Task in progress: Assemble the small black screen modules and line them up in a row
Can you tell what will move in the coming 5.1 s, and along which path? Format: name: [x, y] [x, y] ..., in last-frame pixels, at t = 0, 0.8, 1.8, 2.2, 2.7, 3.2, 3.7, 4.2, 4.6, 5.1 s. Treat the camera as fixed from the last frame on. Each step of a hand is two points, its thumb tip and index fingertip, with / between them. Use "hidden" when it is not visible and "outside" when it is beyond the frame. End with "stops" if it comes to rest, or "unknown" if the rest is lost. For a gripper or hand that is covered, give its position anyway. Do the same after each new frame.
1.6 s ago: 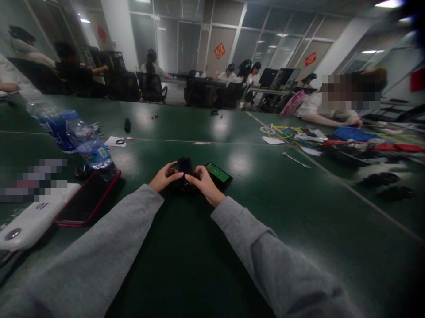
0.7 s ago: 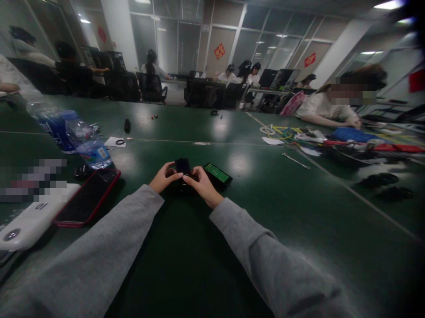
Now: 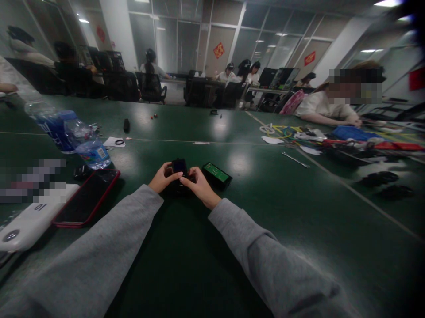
left hand: [182, 173]/[178, 164] [178, 169]/[178, 165] [181, 172]/[177, 163] [181, 172]/[177, 163] [182, 173]/[178, 163] [182, 173]/[177, 162] [181, 172]/[176, 162] [181, 171]/[176, 161] [177, 168]/[170, 157] [177, 168]/[170, 156]

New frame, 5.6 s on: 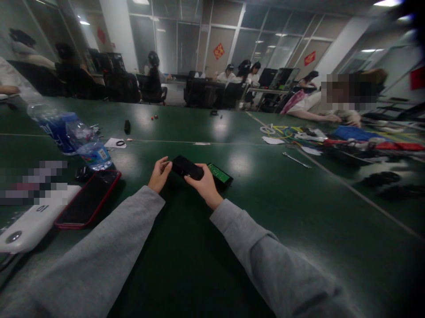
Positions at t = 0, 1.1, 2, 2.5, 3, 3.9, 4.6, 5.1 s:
black screen module with green circuit board: [187, 169] [179, 174] stops
left hand: [173, 164]/[169, 157] [177, 169]/[173, 161] [180, 172]/[178, 161] [178, 171]/[179, 161] [181, 175]/[178, 162] [182, 177]/[179, 162] [180, 175]/[180, 163] [178, 172]/[180, 163]
right hand: [186, 177]/[193, 167] [175, 190]/[177, 176] [213, 181]/[215, 172] [212, 181]/[213, 176] [210, 181]/[214, 171] [227, 170]/[222, 170] [225, 171]/[219, 172] [225, 171]/[219, 172]

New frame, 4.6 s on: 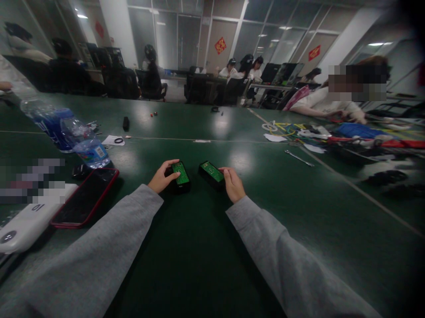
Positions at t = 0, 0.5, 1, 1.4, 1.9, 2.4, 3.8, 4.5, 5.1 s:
left hand: [179, 173]/[179, 161] [176, 171]/[179, 161] [178, 173]/[179, 162] [179, 174]/[179, 162] [179, 172]/[179, 162] [169, 159]/[170, 160] [160, 154]/[160, 172] stops

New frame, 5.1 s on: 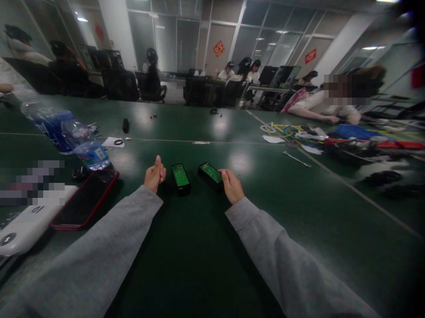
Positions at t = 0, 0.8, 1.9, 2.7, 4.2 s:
black module casing: [211, 175] [211, 175] [201, 177] [195, 176] [195, 176]
green circuit board with small screen: [212, 173] [212, 173] [201, 175] [194, 173] [195, 173]
left hand: [160, 156]/[160, 174] [161, 156]/[160, 174] [172, 161]/[173, 174] [181, 175]/[181, 172] [183, 175]/[182, 173]
right hand: [224, 171]/[218, 172] [224, 171]/[218, 172] [200, 194]/[204, 171] [201, 194]/[196, 178] [198, 193]/[198, 179]

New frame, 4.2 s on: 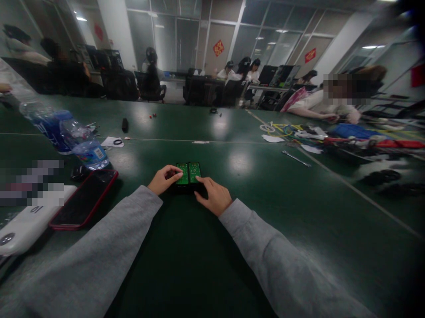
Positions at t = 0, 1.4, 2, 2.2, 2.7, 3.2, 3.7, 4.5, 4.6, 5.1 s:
black module casing: [195, 176] [195, 176] [198, 174] [197, 174] [200, 176] [220, 173] [212, 172] stops
green circuit board with small screen: [195, 172] [194, 172] [198, 172] [197, 172] [202, 177] [225, 173] hidden hidden hidden hidden
left hand: [182, 175]/[181, 172] [182, 175]/[181, 173] [182, 175]/[181, 173] [182, 175]/[180, 172] [177, 179]/[173, 169] [171, 176]/[165, 183] stops
right hand: [197, 193]/[197, 178] [196, 190]/[197, 178] [203, 184]/[204, 172] [195, 188]/[202, 168] [201, 189]/[207, 169] [223, 183]/[227, 166] [215, 184]/[215, 170] [215, 183]/[213, 165] stops

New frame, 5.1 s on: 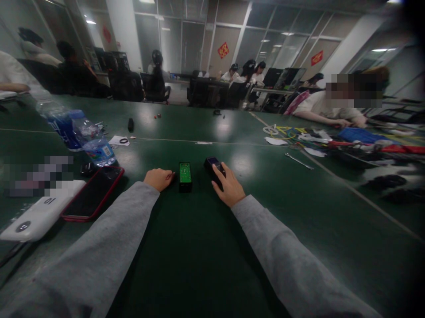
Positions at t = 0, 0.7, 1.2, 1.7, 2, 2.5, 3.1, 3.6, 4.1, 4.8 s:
black module casing: [214, 170] [212, 169] [213, 168] [217, 165] [230, 159] [229, 164] [226, 168] stops
right hand: [214, 182]/[214, 165] [212, 182]/[215, 165] [213, 181]/[209, 168] [217, 179]/[214, 168] [228, 173]/[227, 161] [227, 174]/[225, 163] [229, 173]/[226, 164] [198, 190]/[198, 175] [181, 190]/[182, 173] [183, 186]/[189, 168]

